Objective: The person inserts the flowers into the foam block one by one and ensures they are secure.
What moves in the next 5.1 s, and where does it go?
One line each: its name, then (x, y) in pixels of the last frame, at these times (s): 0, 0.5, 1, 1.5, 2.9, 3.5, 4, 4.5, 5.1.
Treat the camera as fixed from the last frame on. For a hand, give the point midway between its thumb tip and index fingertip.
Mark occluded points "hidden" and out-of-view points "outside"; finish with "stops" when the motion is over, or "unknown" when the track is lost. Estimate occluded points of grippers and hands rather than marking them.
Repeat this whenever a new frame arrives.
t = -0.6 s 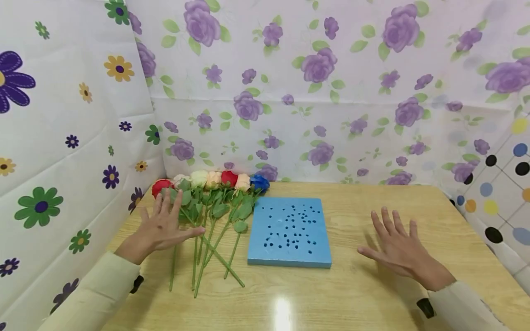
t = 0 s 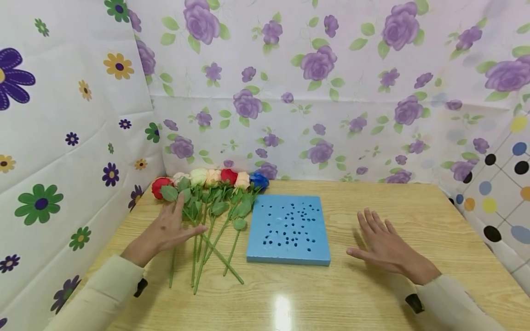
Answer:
long-stemmed red rose: (185, 212) (185, 212) (185, 212) (186, 212) (185, 207) (191, 200) (200, 189) (213, 177) (225, 168)
left hand: (193, 207) (195, 212) (197, 223) (198, 225) (194, 220) (198, 211) (207, 200) (218, 191) (229, 183)
right hand: (348, 229) (336, 229) (324, 230) (315, 228) (317, 236) unknown

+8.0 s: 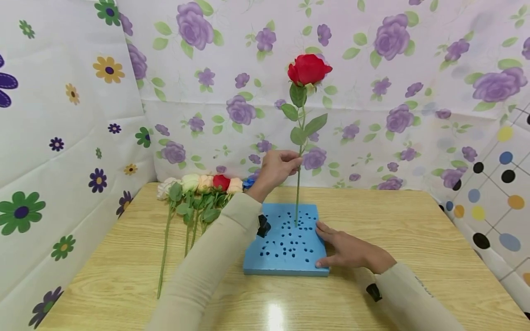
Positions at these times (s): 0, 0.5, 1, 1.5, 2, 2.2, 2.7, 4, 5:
long-stemmed red rose: (301, 136) (309, 132) (317, 131) (323, 133) (326, 137) (326, 138) (331, 138) (331, 139) (336, 140)
left hand: (298, 159) (305, 156) (312, 156) (317, 158) (318, 161) (319, 162) (319, 168) (319, 174) (321, 175)

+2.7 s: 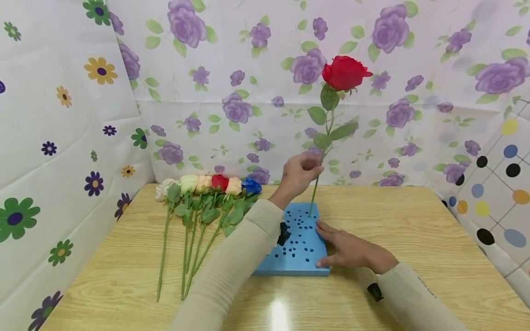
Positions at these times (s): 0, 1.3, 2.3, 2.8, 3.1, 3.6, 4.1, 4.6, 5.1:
long-stemmed red rose: (329, 135) (329, 137) (335, 137) (340, 138) (355, 141) stops
left hand: (318, 166) (318, 173) (320, 174) (322, 174) (318, 174) (302, 174) (287, 177) (268, 182) (246, 190)

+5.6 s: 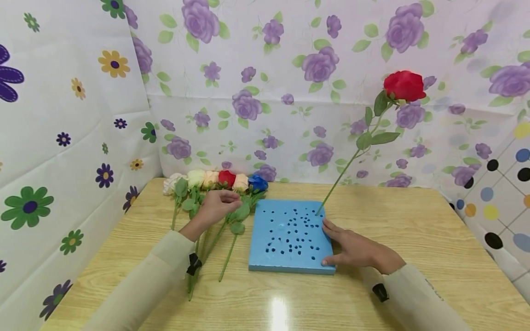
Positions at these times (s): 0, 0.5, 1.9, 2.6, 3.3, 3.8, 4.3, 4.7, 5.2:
short-stemmed peach rose: (229, 213) (229, 213) (229, 215) (232, 216) (234, 208) (241, 196) (249, 188) (257, 183) (267, 177)
left hand: (239, 200) (231, 211) (225, 223) (229, 227) (228, 220) (234, 209) (240, 201) (247, 199) (255, 191)

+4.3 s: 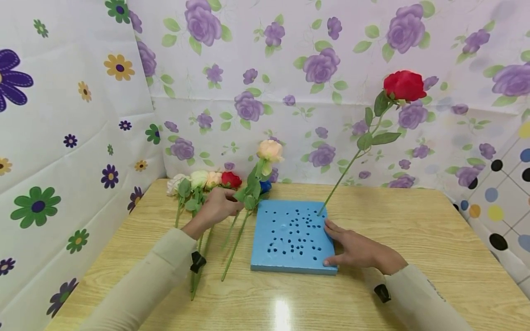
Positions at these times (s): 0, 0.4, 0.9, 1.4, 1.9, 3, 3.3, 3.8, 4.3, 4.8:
short-stemmed peach rose: (251, 188) (258, 183) (268, 177) (277, 166) (283, 160) (288, 152) (293, 150) (300, 148) (305, 150) (310, 155)
left hand: (242, 202) (249, 199) (257, 191) (266, 184) (273, 179) (282, 172) (286, 170) (293, 169) (299, 171) (305, 175)

